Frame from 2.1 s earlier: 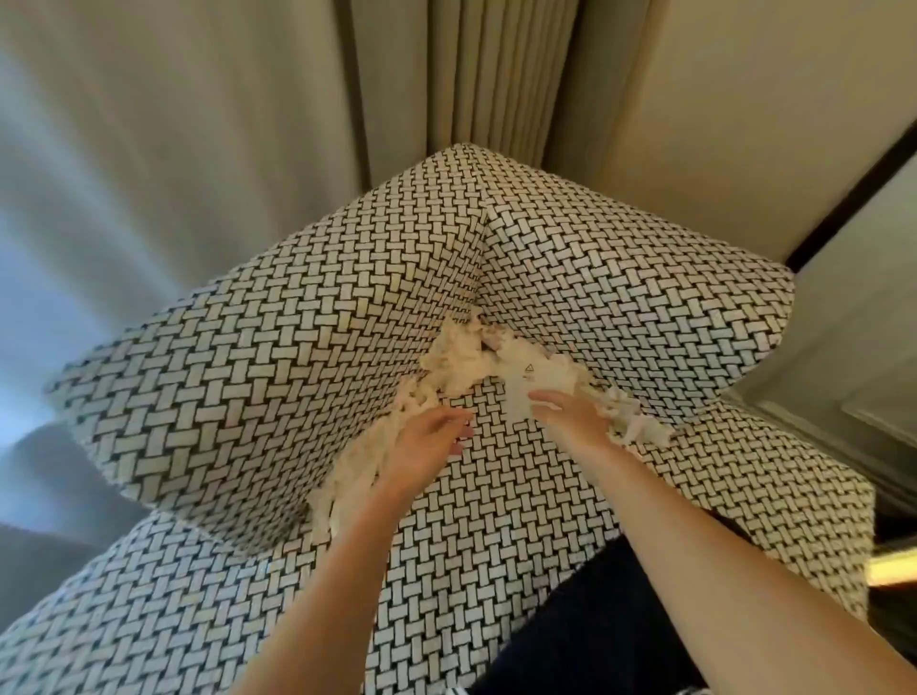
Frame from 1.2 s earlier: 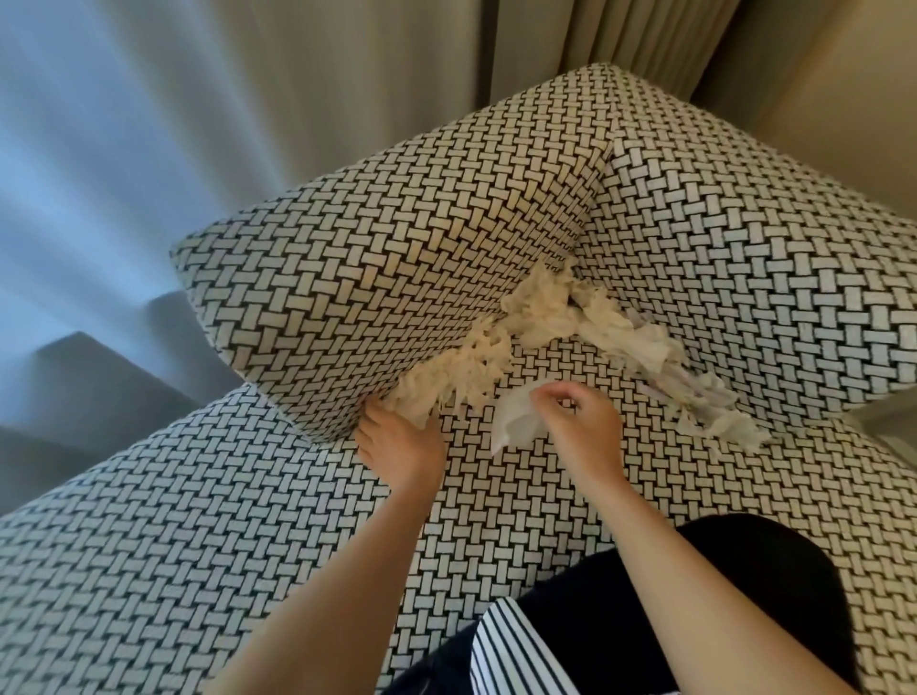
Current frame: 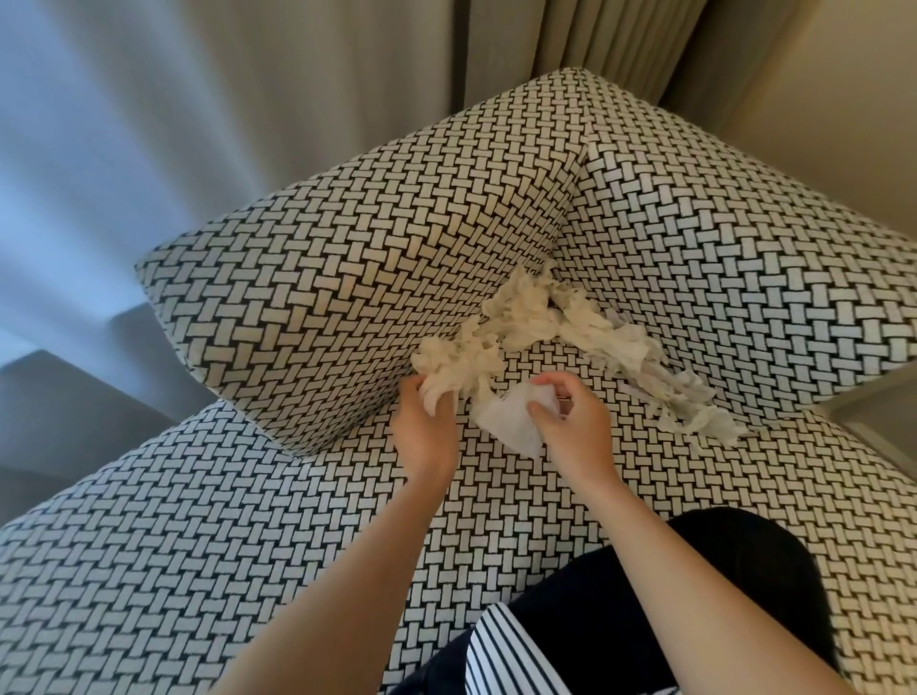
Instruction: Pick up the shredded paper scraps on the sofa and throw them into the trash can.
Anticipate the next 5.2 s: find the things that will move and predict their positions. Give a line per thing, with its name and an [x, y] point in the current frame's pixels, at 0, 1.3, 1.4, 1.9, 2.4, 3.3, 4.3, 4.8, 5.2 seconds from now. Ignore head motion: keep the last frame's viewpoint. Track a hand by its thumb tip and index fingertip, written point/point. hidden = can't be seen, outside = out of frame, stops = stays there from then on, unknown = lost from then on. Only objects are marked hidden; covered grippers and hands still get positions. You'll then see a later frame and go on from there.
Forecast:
flat white tissue piece: [513, 416] [891, 468] outside outside outside hidden hidden hidden hidden
crumpled white paper scrap: [437, 373] [833, 402] [880, 436] outside outside hidden hidden hidden hidden
torn white paper scrap: hidden hidden hidden hidden hidden hidden [454, 440] [474, 459] [491, 450]
ragged white paper wad: hidden hidden hidden hidden hidden hidden [410, 391] [410, 391] [431, 371]
left hand: [443, 381]/[428, 375] [808, 370]/[799, 374] [868, 407]/[849, 401] outside outside outside [391, 426]/[401, 421] [412, 437]/[382, 409] [440, 383]/[441, 384]
right hand: [529, 402]/[530, 380] outside outside outside outside outside [433, 464]/[429, 430] [477, 482]/[476, 462] [492, 458]/[487, 453]

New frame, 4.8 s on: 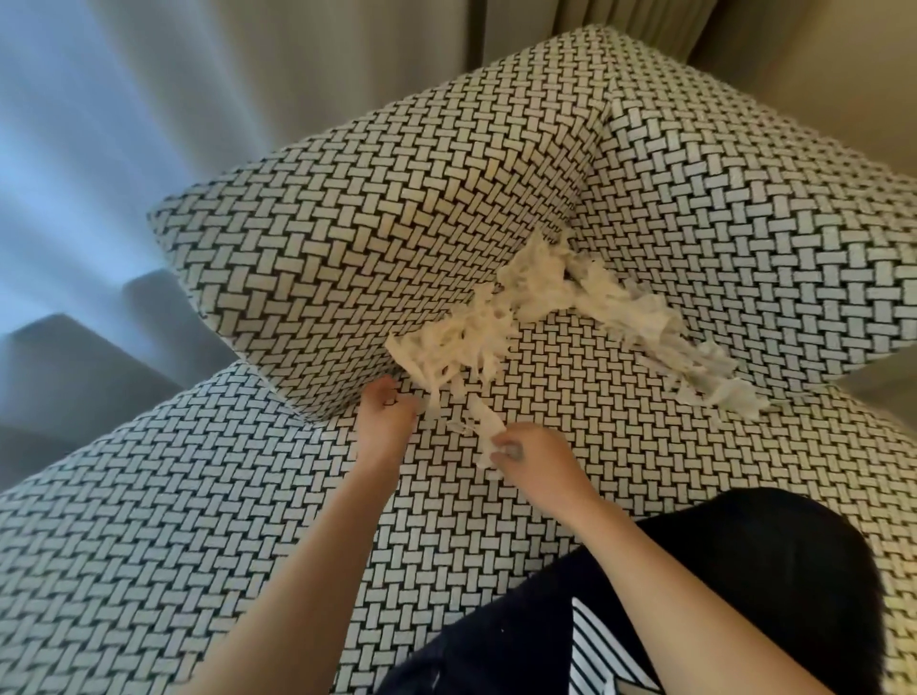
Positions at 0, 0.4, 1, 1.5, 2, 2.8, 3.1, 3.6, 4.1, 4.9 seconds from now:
torn white paper scrap: [487, 427] [506, 416] [539, 401] [594, 388] [787, 392] outside outside outside outside hidden
ragged white paper wad: [423, 355] [446, 335] [484, 344] [535, 375] [748, 385] outside outside outside outside hidden
left hand: [425, 402]/[395, 374] [454, 347]/[455, 349] [466, 333]/[461, 331] [524, 348]/[551, 330] [741, 343]/[788, 347] outside outside outside outside outside
right hand: [491, 449]/[490, 430] [507, 424]/[501, 419] [539, 407]/[538, 401] [592, 390]/[602, 352] [791, 387]/[790, 329] outside outside outside outside outside

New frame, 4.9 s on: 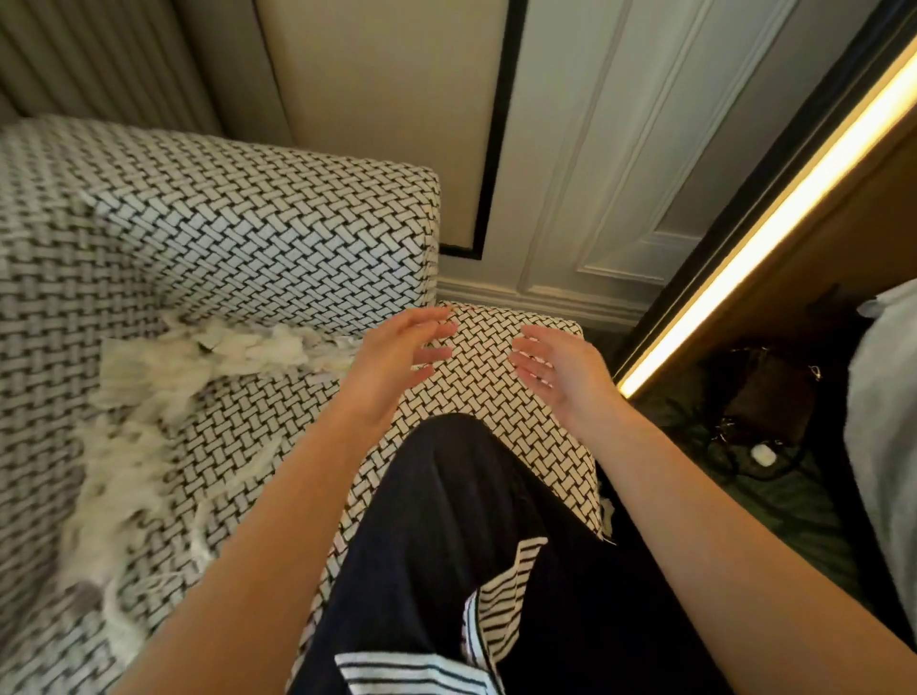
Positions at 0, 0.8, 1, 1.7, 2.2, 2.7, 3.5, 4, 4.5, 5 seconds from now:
small twisted paper strip: [229, 490] [229, 490] [229, 490] [242, 529] [233, 527] [231, 555] [262, 529] [376, 390] [604, 385] [689, 455]
lacy shredded paper bunch: hidden outside outside outside [39, 546] [33, 551] [77, 487] [265, 373] [578, 336] [675, 415]
left hand: [436, 320]/[453, 312] [19, 556]/[36, 534] [59, 595]/[47, 579] [185, 561]/[79, 553] [111, 577]/[99, 559] [100, 571]/[103, 579] [119, 506]/[127, 517] [263, 367]/[262, 379] [564, 332]/[560, 337] [680, 405]/[673, 415]
right hand: [528, 329]/[519, 327] [196, 511]/[211, 452] [191, 546]/[200, 475] [205, 544]/[205, 539] [192, 542]/[192, 540] [199, 567]/[144, 539] [212, 539]/[210, 535] [343, 386]/[337, 383] [600, 365]/[598, 362] [694, 432]/[698, 438]

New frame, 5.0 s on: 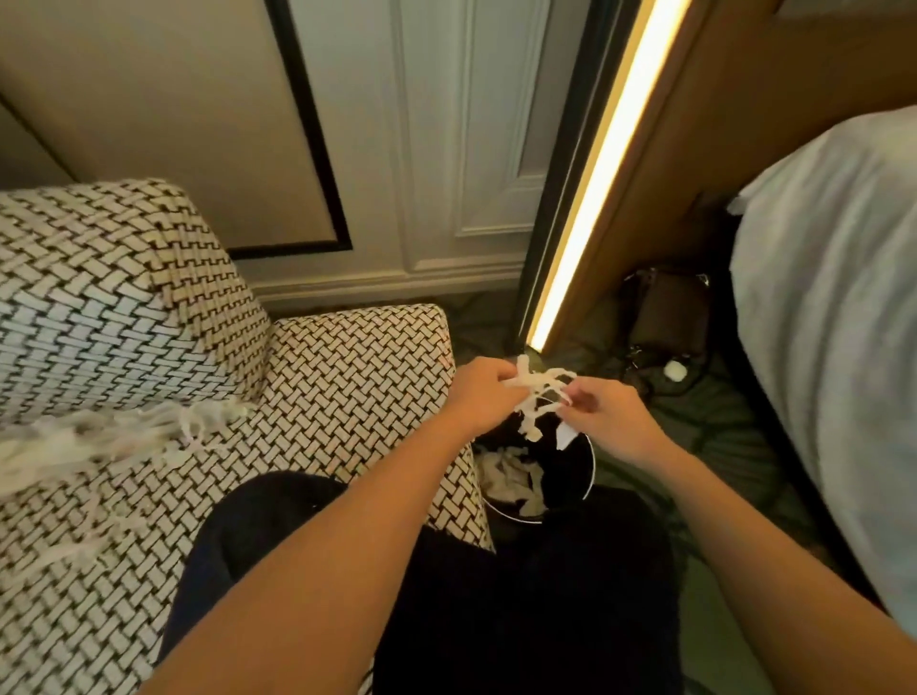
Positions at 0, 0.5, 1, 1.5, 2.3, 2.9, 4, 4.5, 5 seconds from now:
lacy shredded paper bunch: [537, 390] [515, 475] hidden hidden hidden hidden hidden hidden hidden
thin white paper strip: [64, 555] [64, 555] [64, 555] [64, 555] [64, 555] [15, 567] outside outside outside
left hand: [527, 385]/[524, 397] [519, 400]/[518, 384] [443, 405]/[450, 391] [201, 395]/[218, 378] outside outside outside outside outside
right hand: [554, 406]/[558, 412] [557, 423]/[556, 425] [530, 408]/[531, 408] [297, 362]/[294, 363] [62, 606]/[58, 549] [12, 619]/[35, 568] outside outside outside

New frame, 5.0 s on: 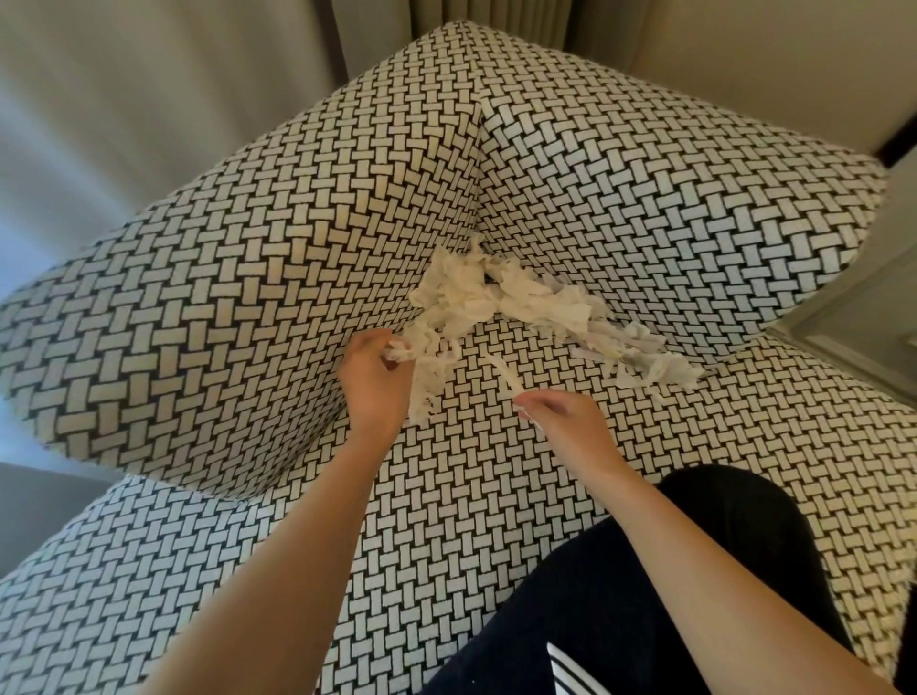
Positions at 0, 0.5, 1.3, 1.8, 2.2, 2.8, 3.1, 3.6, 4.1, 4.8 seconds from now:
thin white paper strip: [507, 377] [507, 374] [494, 373] [538, 351] [757, 341] outside outside outside hidden hidden
stringy shredded paper clump: [424, 358] [441, 359] [396, 367] [460, 366] [704, 358] outside outside outside outside hidden
left hand: [408, 351]/[404, 343] [432, 378]/[432, 349] [388, 363]/[393, 373] [471, 358]/[469, 376] [716, 336]/[704, 347] outside outside outside outside outside
right hand: [519, 397]/[507, 396] [521, 395]/[507, 394] [506, 393]/[492, 391] [551, 384]/[540, 373] [778, 393]/[770, 382] outside outside outside outside outside

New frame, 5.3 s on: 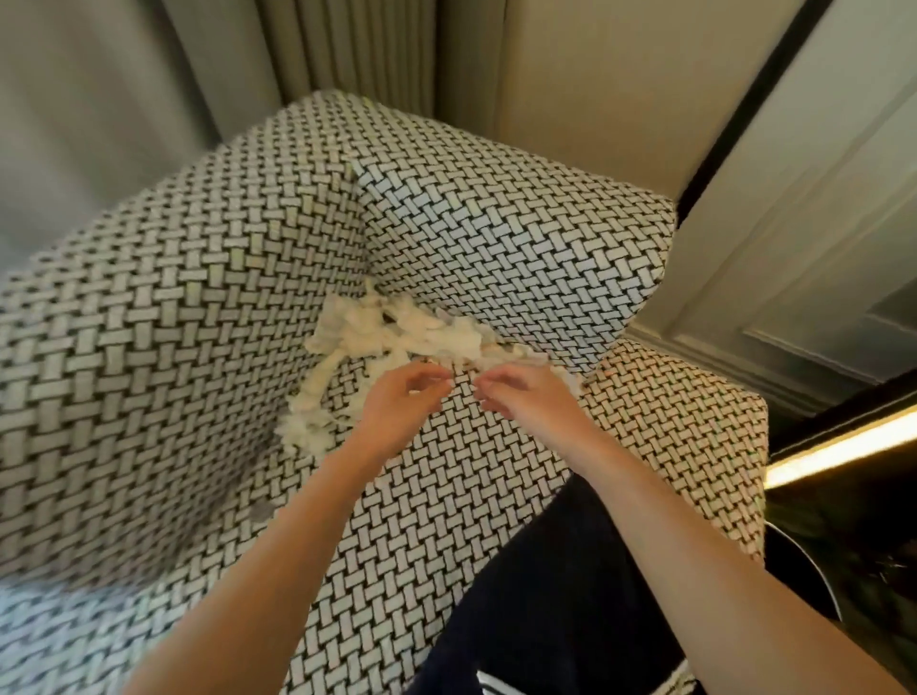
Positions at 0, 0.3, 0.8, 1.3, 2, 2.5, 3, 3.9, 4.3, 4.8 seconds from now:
oblong white tissue piece: [384, 367] [384, 367] [381, 399] [385, 441] [388, 426] [372, 410] [377, 387] [406, 395] [427, 384] [430, 398]
long tangled paper clump: [307, 418] [307, 418] [307, 418] [307, 418] [307, 418] [307, 418] [321, 414] [373, 370] [379, 379] [370, 399]
left hand: [453, 378]/[459, 372] [350, 425]/[358, 419] [324, 455]/[333, 446] [295, 490]/[292, 475] [381, 494]/[368, 461] [356, 458]/[357, 459] [303, 419]/[308, 424] [363, 366]/[365, 367] [384, 389]/[386, 384] [342, 426]/[298, 405]
right hand: [473, 383]/[465, 379] [389, 413]/[381, 399] [388, 447]/[369, 409] [366, 461]/[378, 431] [375, 435]/[378, 426] [360, 422]/[363, 423] [361, 397]/[364, 390] [391, 397]/[394, 400] [410, 386]/[409, 381] [417, 397]/[417, 398]

